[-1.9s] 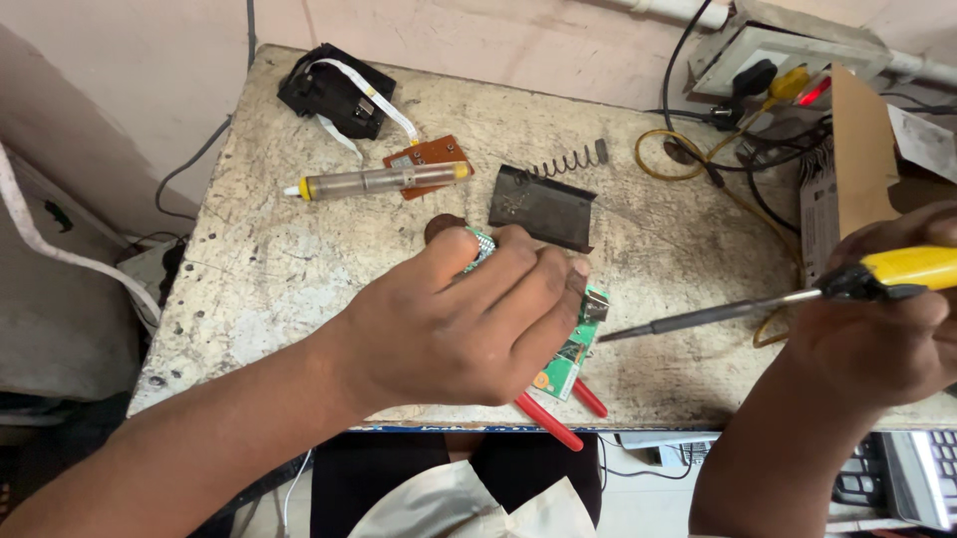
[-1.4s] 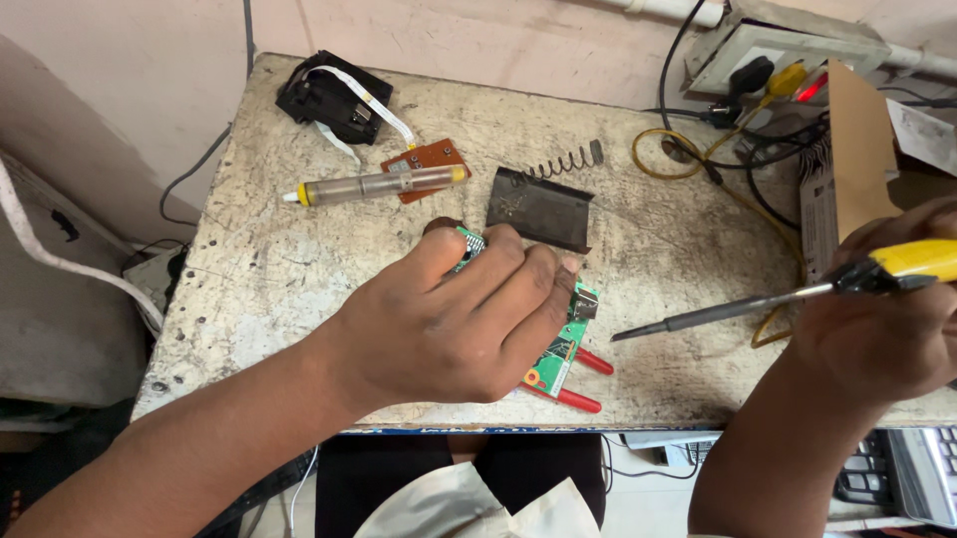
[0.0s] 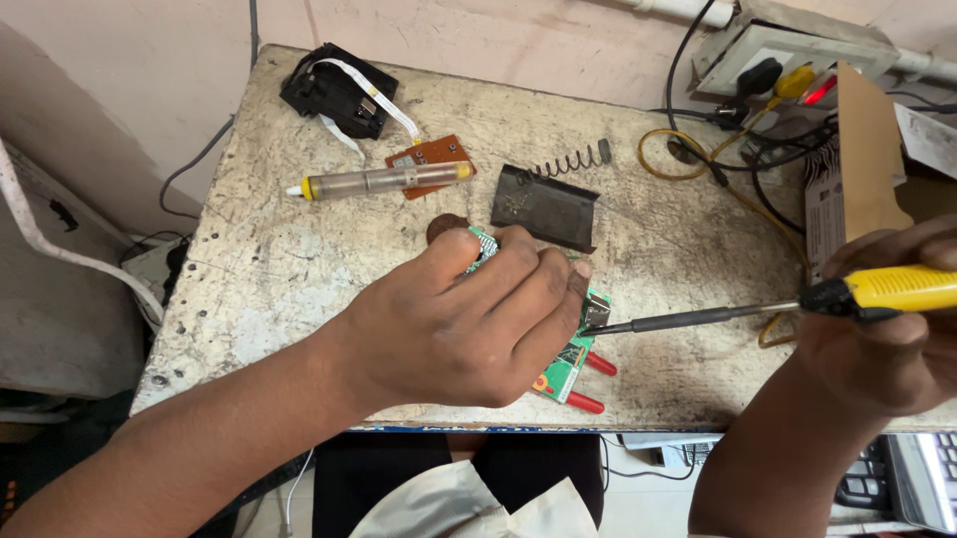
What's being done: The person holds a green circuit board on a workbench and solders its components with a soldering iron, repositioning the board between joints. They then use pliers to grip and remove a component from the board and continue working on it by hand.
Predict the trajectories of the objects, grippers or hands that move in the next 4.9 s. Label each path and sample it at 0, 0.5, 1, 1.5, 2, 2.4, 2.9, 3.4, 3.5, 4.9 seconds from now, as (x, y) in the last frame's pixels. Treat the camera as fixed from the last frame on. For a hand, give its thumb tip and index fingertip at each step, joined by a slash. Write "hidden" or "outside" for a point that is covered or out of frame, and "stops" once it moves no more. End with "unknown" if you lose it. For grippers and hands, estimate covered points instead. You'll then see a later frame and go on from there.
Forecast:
yellow-handled soldering iron: (822, 299) (821, 290) (841, 322) (844, 326) (840, 411) outside (849, 184) (875, 168) (869, 173) (874, 138)
left hand: (555, 289)/(554, 276) (560, 288)/(554, 276) (553, 295)/(551, 278) (558, 291)/(549, 279) (552, 288)/(549, 273) (559, 287)/(561, 271) (566, 282)/(575, 257) (584, 276)/(571, 274) (580, 275)/(571, 274) (584, 366)/(577, 250)
right hand: (891, 324)/(922, 264) (889, 312)/(909, 254) (905, 297)/(875, 291) (907, 300)/(905, 300) (892, 426)/(916, 409) (947, 214)/outside (801, 197)/(880, 252) (954, 171)/outside (940, 175)/outside (914, 167)/(941, 151)

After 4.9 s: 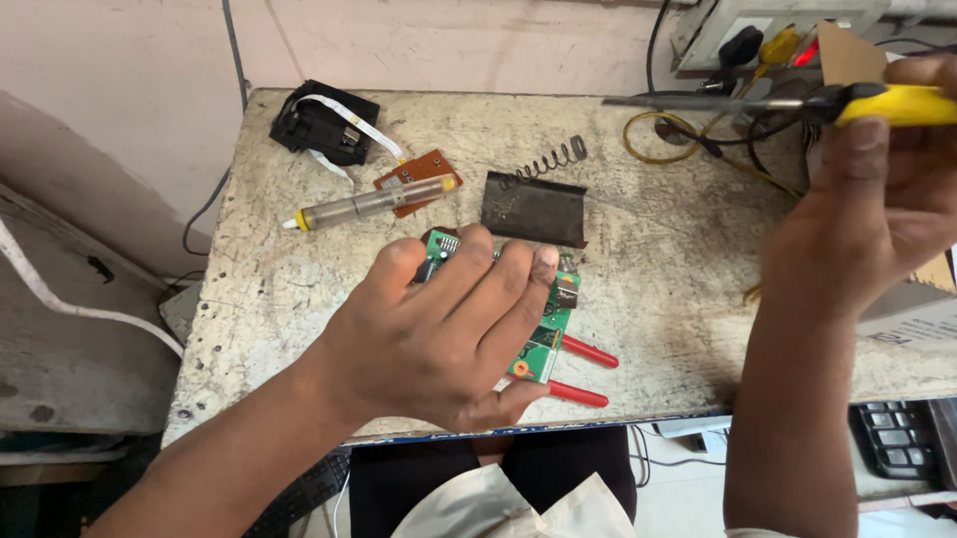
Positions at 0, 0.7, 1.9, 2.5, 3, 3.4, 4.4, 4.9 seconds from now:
green circuit board: (496, 303) (489, 275) stops
yellow-handled soldering iron: (822, 105) (892, 157) (758, 219) (744, 210) (744, 218) (757, 202) (734, 206) (745, 212)
left hand: (547, 365)/(530, 254) (537, 349)/(520, 228) (537, 343)/(513, 228) (533, 339)/(510, 230) (529, 340)/(502, 227) (525, 336)/(499, 224) (525, 328)/(500, 230) (524, 327)/(502, 228)
right hand: (865, 130)/(890, 109) (912, 196)/(890, 180) (829, 198)/(843, 192) (805, 178)/(828, 191) (805, 189)/(833, 185) (802, 175)/(827, 175) (783, 166)/(819, 169) (775, 163)/(807, 182)

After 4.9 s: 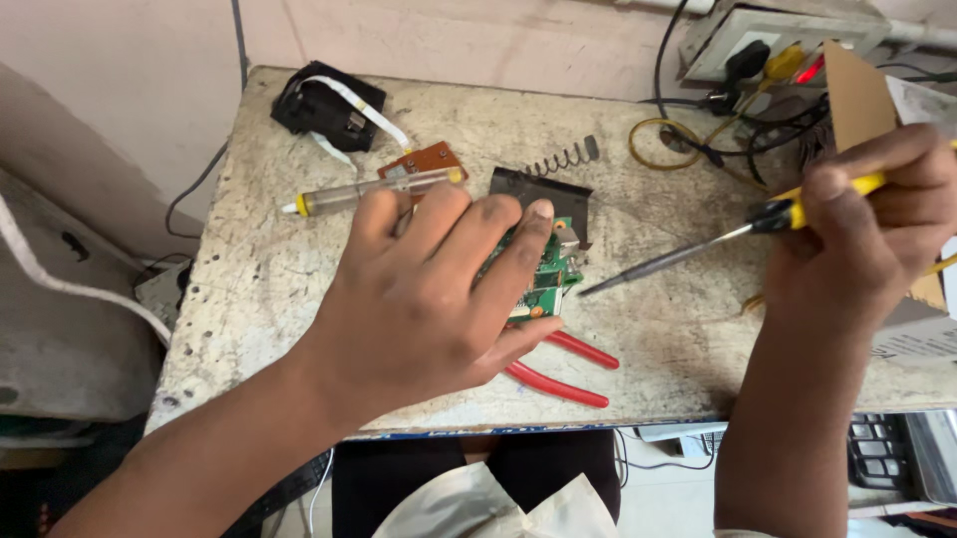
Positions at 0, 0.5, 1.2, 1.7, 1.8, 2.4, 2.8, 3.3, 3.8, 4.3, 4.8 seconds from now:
yellow-handled soldering iron: (770, 220) (754, 208) (755, 213) (758, 210) (755, 210) (757, 216) (755, 213) (746, 204) stops
right hand: (805, 172)/(835, 193) (802, 168)/(831, 191) (808, 168)/(825, 198) (808, 165)/(836, 194) (801, 166)/(830, 200) (814, 175)/(837, 203) (810, 171)/(833, 198) (790, 153)/(811, 176) (783, 157)/(806, 174) (780, 161)/(805, 182) (779, 161)/(809, 185)

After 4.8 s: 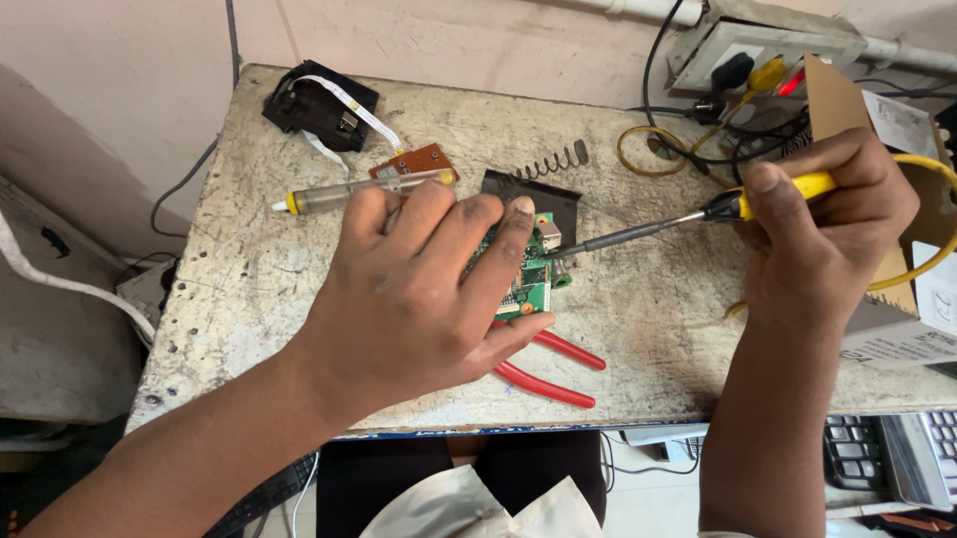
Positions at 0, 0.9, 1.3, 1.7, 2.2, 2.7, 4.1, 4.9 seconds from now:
green circuit board: (496, 263) (497, 261) (488, 250) (481, 223) (467, 230) (474, 240) (501, 248) (538, 325)
yellow-handled soldering iron: (724, 206) (726, 208) (732, 217) (813, 152) (806, 148) (798, 150) (792, 160) (797, 162)
left hand: (538, 323)/(517, 216) (542, 325)/(513, 216) (542, 314)/(505, 206) (507, 253)/(511, 230) (417, 143)/(526, 214) (424, 158)/(528, 239) (438, 196)/(511, 218) (545, 441)/(529, 300)
right hand: (760, 167)/(789, 190) (766, 169)/(794, 185) (792, 187)/(817, 195) (867, 168)/(863, 158) (837, 195)/(792, 216) (825, 201)/(797, 206) (818, 217)/(792, 218) (831, 210)/(798, 209)

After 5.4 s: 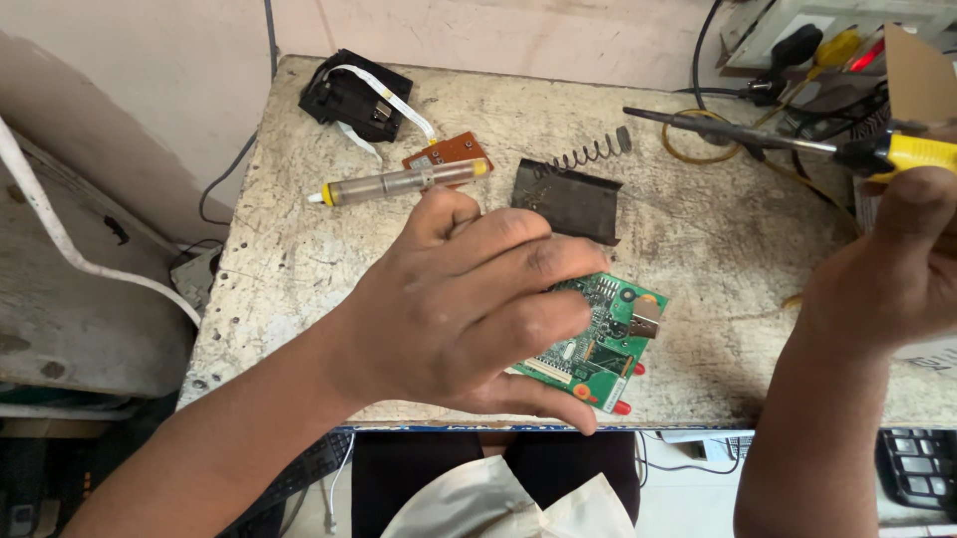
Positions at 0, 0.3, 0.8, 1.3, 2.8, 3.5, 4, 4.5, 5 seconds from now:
green circuit board: (580, 332) (577, 327) (548, 283) (506, 233) (510, 243) (538, 260) (546, 260) (539, 258) (529, 263)
yellow-handled soldering iron: (861, 154) (849, 165) (718, 258) (614, 279) (702, 227) (682, 255) (672, 255) (664, 259) (643, 248)
dark metal tweezers: (553, 360) (553, 360) (553, 360) (553, 360) (596, 283) (586, 279) (583, 277) (580, 279) hidden
left hand: (600, 441)/(571, 311) (605, 437)/(575, 310) (595, 388)/(558, 249) (574, 347)/(510, 198) (559, 260)/(505, 233) (537, 309)/(526, 239) (543, 304)/(539, 238) (543, 297)/(543, 232) (544, 324)/(547, 226)
right hand: (917, 195)/(884, 176) (883, 210)/(887, 173) (772, 279)/(777, 273) (558, 364)/(559, 321) (603, 265)/(627, 251) (591, 285)/(617, 272) (594, 282)/(616, 273) (590, 283)/(611, 275) (568, 287)/(590, 269)

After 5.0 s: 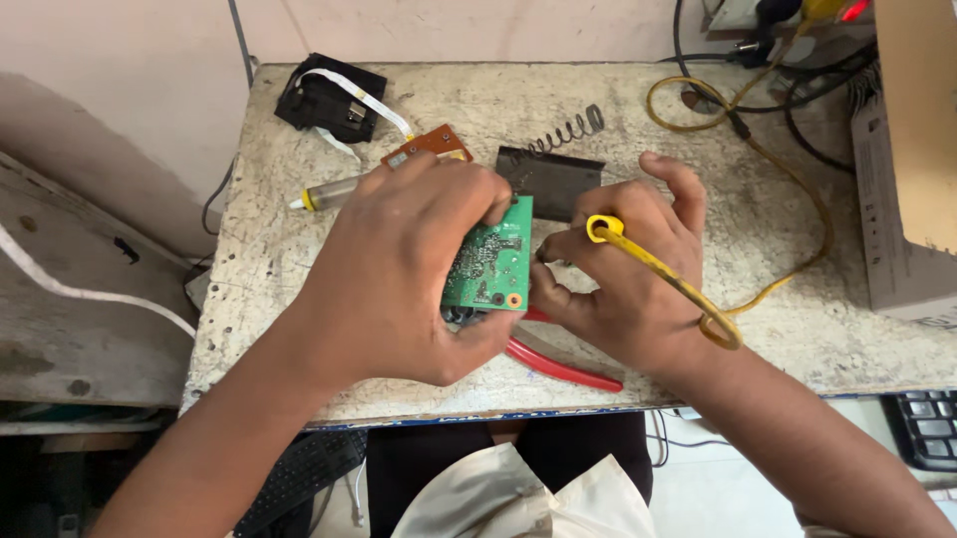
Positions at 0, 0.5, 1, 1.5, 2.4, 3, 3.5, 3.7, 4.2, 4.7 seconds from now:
green circuit board: (481, 254) (479, 259) (489, 249) (487, 253) (497, 253) (515, 246) (550, 227) (530, 216) stops
yellow-handled soldering iron: (606, 229) (597, 224) (599, 216) (596, 217) (755, 157) (909, 162) (845, 186) (827, 184) (806, 186) (805, 199)
left hand: (505, 313)/(493, 216) (510, 325)/(502, 210) (534, 323)/(514, 192) (544, 331)/(515, 201) (546, 327)/(528, 203) (563, 322)/(548, 195) (594, 293)/(583, 174) (570, 287)/(560, 164) stops
right hand: (535, 273)/(553, 254) (537, 274)/(548, 252) (539, 271)/(551, 247) (539, 270)/(547, 242) (738, 169)/(738, 143) outside/(914, 152) (931, 206)/(946, 162) (916, 202)/(956, 159) (875, 202)/(928, 175) (883, 213)/(920, 199)

